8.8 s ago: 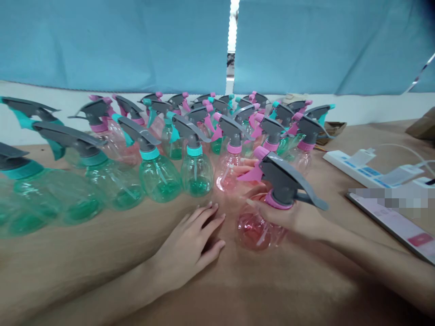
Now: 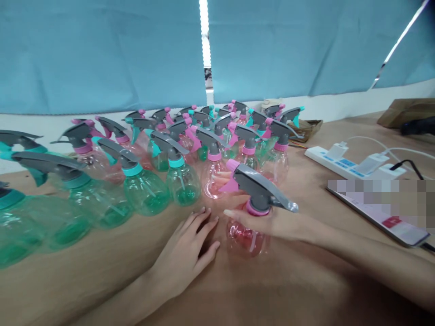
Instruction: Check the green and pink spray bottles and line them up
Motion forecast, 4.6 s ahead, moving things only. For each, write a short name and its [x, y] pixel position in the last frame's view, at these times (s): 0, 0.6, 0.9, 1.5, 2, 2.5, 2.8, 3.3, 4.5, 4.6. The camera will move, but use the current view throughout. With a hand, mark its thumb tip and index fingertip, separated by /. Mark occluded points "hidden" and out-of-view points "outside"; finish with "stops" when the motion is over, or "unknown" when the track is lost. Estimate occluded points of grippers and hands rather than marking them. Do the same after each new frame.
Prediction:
pink spray bottle: [251, 217] [252, 212] [273, 208] [319, 166] [301, 152] [300, 152] [300, 156] stops
left hand: [216, 243]/[217, 221] [226, 237]/[226, 219] [245, 241]/[246, 223] [286, 230]/[289, 212] [290, 217]/[293, 202] [291, 218]/[293, 202] [290, 218]/[291, 202] [267, 231]/[269, 212] outside outside
right hand: [227, 214]/[228, 215] [245, 235]/[250, 212] [274, 229]/[274, 207] [323, 169]/[326, 160] [300, 152]/[302, 144] [302, 154]/[301, 143] [320, 170]/[329, 147] [281, 232]/[275, 207] outside outside

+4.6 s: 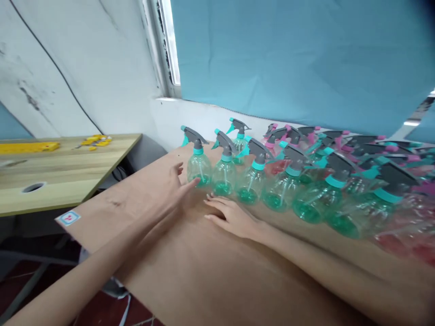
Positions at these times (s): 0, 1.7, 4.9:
green spray bottle: [198, 162] outside outside
left hand: [198, 177]/[184, 164] outside [411, 309]/[408, 269]

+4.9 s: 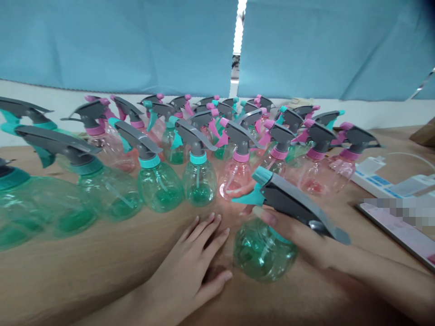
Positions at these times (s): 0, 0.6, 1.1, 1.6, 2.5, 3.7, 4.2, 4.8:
right hand: [255, 214]/[237, 219] [266, 218]/[253, 220] [255, 214]/[234, 206] [258, 216]/[239, 206] [255, 214]/[248, 225] unknown

